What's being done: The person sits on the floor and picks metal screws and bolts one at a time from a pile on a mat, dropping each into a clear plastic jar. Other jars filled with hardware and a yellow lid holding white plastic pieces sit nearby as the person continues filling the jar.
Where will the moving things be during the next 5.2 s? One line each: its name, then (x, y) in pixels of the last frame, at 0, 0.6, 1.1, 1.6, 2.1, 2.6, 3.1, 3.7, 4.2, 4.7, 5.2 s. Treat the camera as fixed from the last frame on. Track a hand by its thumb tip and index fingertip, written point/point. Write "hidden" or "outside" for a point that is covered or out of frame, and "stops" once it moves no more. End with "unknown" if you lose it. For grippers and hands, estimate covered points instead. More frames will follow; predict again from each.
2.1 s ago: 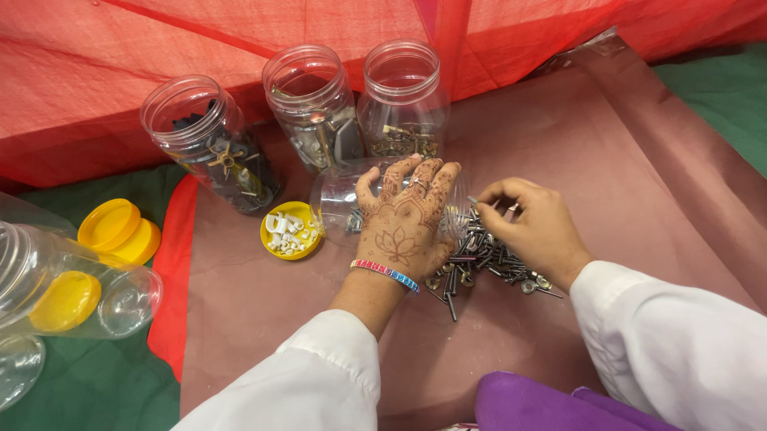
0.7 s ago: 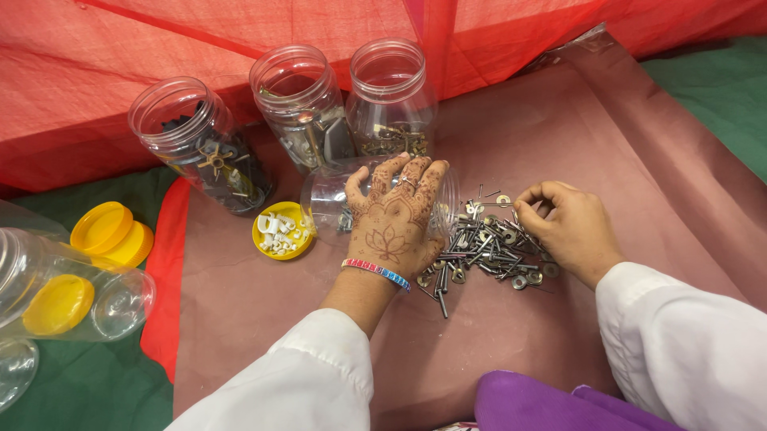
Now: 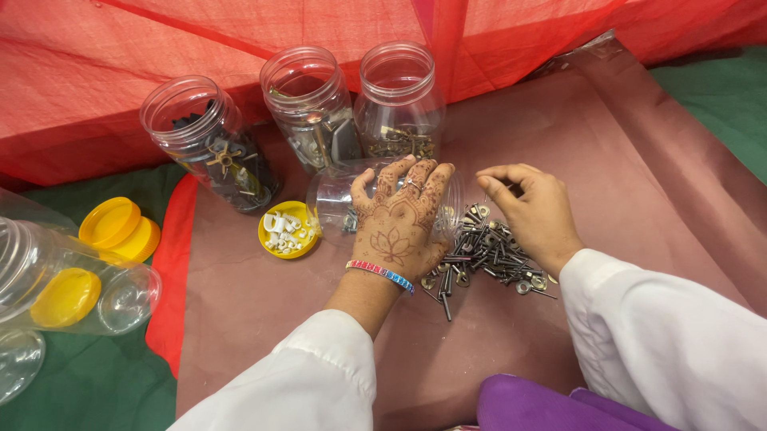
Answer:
right hand: (484, 182)/(482, 177) (481, 216)/(481, 209) (484, 217)/(478, 210) (482, 211)/(487, 207) (451, 202)/(451, 199) (481, 220)/(482, 216) (471, 223)/(471, 217) (479, 213)/(480, 204) (496, 209)/(492, 200) (537, 250)/(546, 249) (528, 218)/(527, 220)

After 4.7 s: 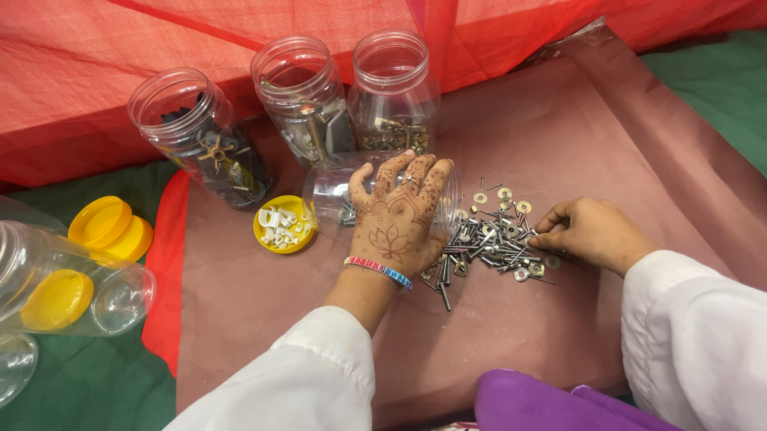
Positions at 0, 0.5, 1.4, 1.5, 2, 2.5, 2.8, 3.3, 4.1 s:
right hand: (535, 242)/(543, 240) (525, 209)/(525, 212) (534, 223)/(518, 214) (535, 225)/(523, 218) (522, 204)/(522, 199) (480, 193)/(475, 184) (494, 239)/(483, 230) (495, 208)/(493, 200) (518, 192)/(511, 181)

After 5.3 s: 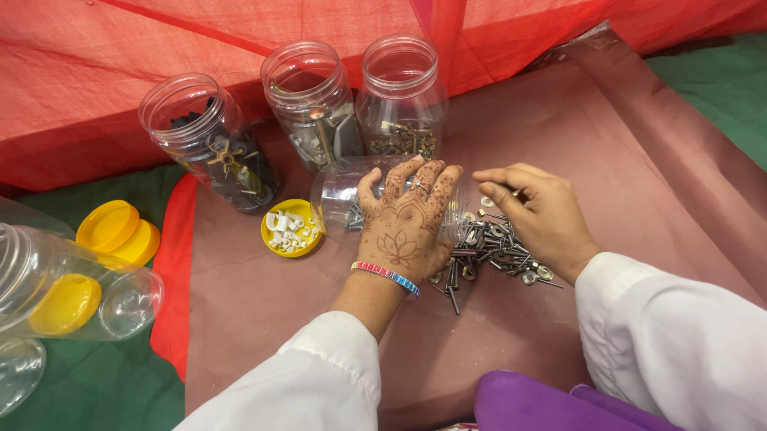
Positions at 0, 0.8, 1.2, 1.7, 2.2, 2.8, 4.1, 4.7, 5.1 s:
right hand: (487, 188)/(479, 177) (526, 197)/(523, 198) (475, 213)/(469, 203) (527, 198)/(526, 187) (534, 217)/(542, 217) (537, 218)/(540, 220) (529, 213)/(536, 210) (524, 210)/(524, 212) (501, 201)/(487, 188)

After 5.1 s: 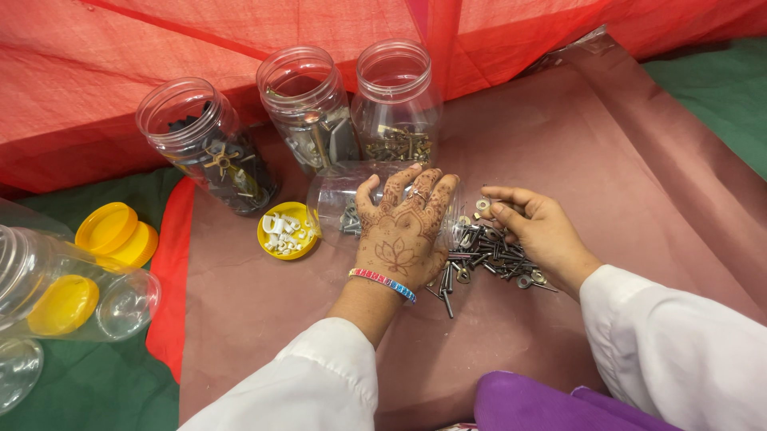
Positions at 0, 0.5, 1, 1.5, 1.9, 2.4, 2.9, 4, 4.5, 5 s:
short silver screw: hidden hidden hidden hidden hidden (527, 229) (542, 206) hidden hidden hidden
right hand: (496, 207)/(482, 193) (458, 213)/(448, 205) (523, 215)/(520, 214) (513, 214)/(514, 212) (465, 225)/(460, 215) (542, 232)/(537, 227) (522, 208)/(527, 208) (528, 228)/(527, 227) (510, 212)/(511, 210) (488, 208)/(484, 198)

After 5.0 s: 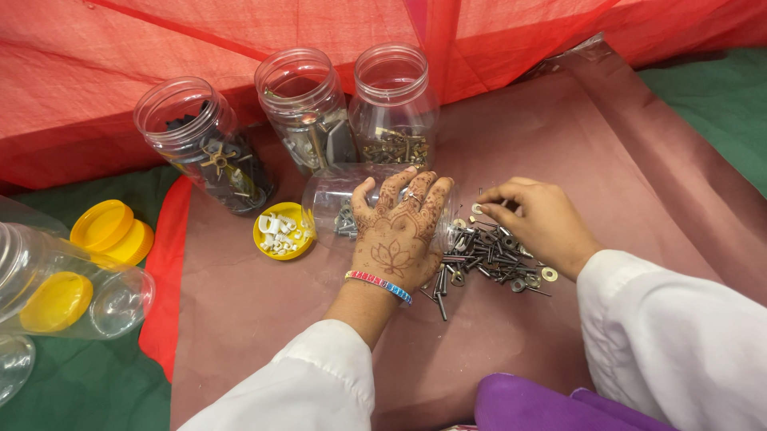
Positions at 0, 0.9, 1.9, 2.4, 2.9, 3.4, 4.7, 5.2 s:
clear plastic jar with silver screws: (380, 205) (381, 206) (376, 210) (375, 210) (376, 210) (372, 209) (352, 201) (342, 210)
left hand: (430, 249)/(447, 183) (433, 250)/(449, 184) (436, 247)/(441, 183) (430, 253)/(441, 186) (432, 250)/(443, 187) (429, 250)/(436, 179) (404, 201)/(303, 149) (393, 245)/(297, 219)
right hand: (486, 211)/(481, 201) (513, 213)/(515, 213) (509, 234)/(513, 225) (512, 231)/(519, 226) (512, 223)/(517, 224) (454, 195)/(454, 195) (457, 193)/(447, 186) (378, 174)/(356, 167)

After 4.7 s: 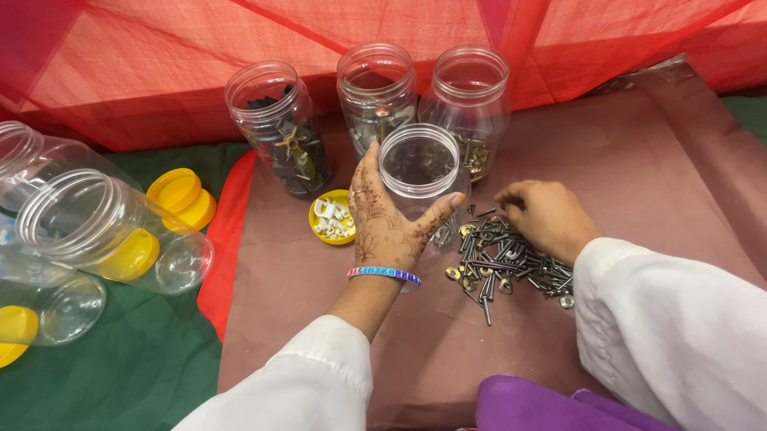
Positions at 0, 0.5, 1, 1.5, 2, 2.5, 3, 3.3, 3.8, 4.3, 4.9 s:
clear plastic jar with silver screws: (421, 192) (406, 200) (418, 197) stops
silver metal bolts: hidden hidden hidden hidden hidden hidden hidden hidden (486, 257) (480, 128) hidden
left hand: (459, 202)/(370, 142) (440, 244)/(353, 207) (453, 294)/(437, 267) (455, 291)/(451, 277) (456, 288)/(454, 281) (442, 283)/(448, 267) (437, 179)/(438, 158) (429, 163)/(435, 151) (470, 267)/(481, 250) (471, 307)/(480, 283) (470, 306)/(469, 297)
right hand: (508, 203)/(498, 196) (441, 172)/(422, 162) (484, 253)/(481, 236) (488, 264)/(480, 248) (472, 235)/(471, 223) (425, 164)/(422, 149) (479, 145)/(470, 136) (479, 252)/(479, 240) (495, 267)/(497, 260) (464, 148)/(467, 106) (432, 168)/(418, 159)

